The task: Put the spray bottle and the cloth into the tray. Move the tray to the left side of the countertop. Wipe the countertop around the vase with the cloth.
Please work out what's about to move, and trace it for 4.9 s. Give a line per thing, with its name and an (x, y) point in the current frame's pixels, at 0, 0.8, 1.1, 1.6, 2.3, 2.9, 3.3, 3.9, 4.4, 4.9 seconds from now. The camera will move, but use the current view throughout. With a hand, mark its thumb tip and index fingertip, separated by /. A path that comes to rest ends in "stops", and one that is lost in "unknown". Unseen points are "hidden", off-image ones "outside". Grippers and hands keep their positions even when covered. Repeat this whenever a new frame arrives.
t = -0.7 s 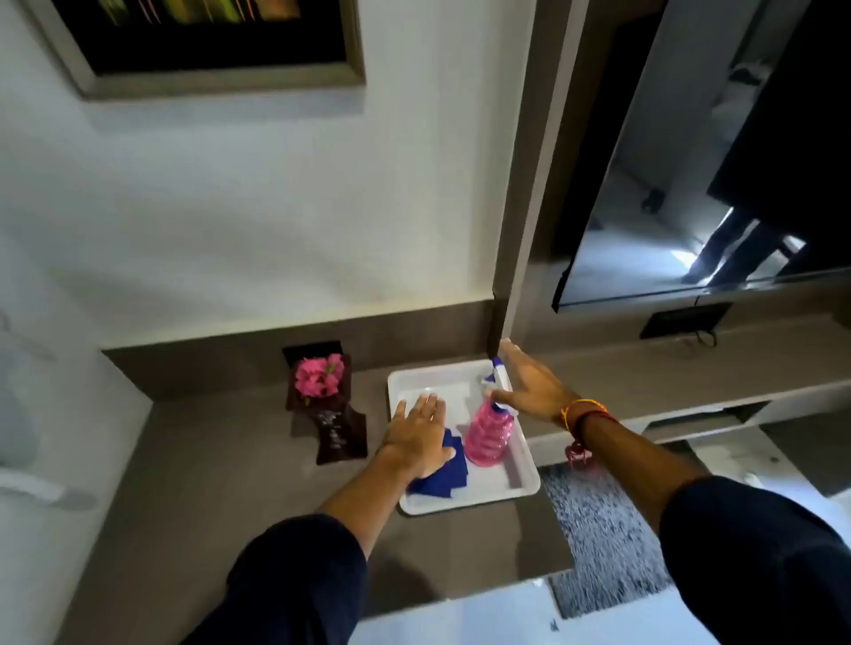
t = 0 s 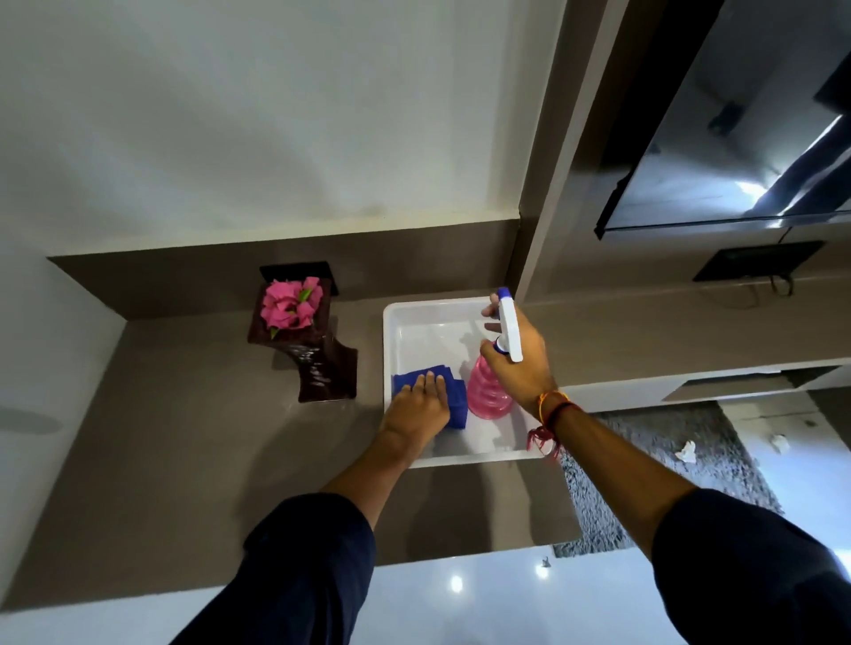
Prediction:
pink spray bottle: (493, 376) (350, 503) (351, 518) (435, 389) (484, 363) (503, 372) stops
blue cloth: (436, 395) (259, 449) (243, 467) (299, 434) (301, 425) (282, 411) (256, 436) (291, 363) (321, 392) (307, 423)
left hand: (425, 415)/(435, 375) (248, 481)/(254, 416) (229, 504)/(238, 438) (278, 463)/(294, 400) (284, 464)/(292, 400) (284, 438)/(271, 411) (279, 430)/(265, 429) (312, 365)/(255, 367) (326, 400)/(286, 381) (337, 428)/(317, 401)
right hand: (487, 345)/(487, 309) (298, 437)/(297, 437) (290, 446)/(283, 456) (402, 347)/(410, 314) (458, 348)/(495, 290) (306, 333)/(326, 265) (308, 334)/(319, 265) (313, 335)/(317, 286) (312, 335)/(316, 284) (310, 335)/(320, 290)

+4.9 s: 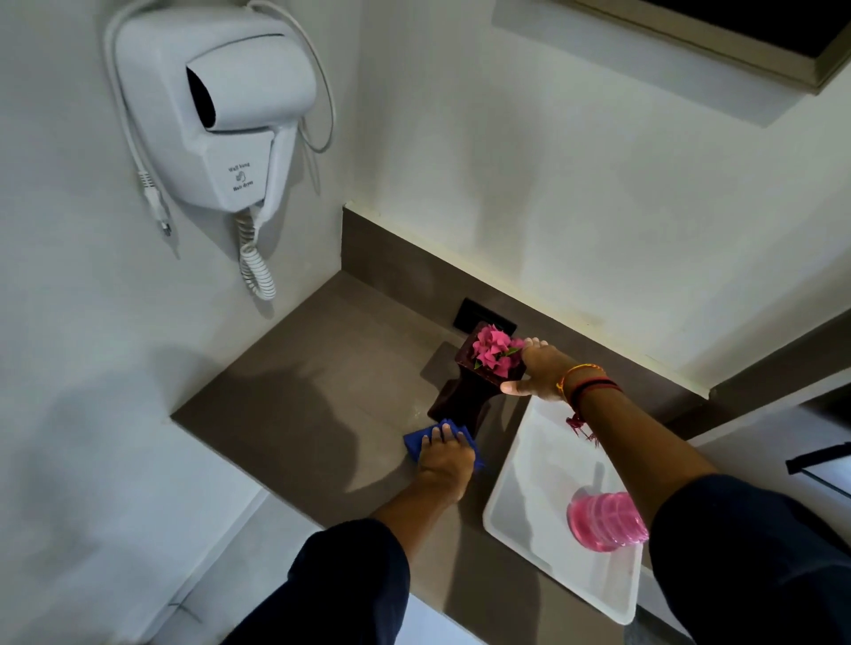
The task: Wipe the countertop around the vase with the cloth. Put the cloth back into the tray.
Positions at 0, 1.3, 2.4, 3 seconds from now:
blue cloth: (439, 442) (435, 390) (461, 450) (556, 472)
left hand: (455, 461)/(449, 428) (432, 420)/(421, 383) (429, 457)/(466, 431) (539, 493)/(562, 466)
right hand: (502, 386)/(520, 354) (500, 384)/(521, 359) (503, 381)/(535, 336) (583, 509)/(562, 496)

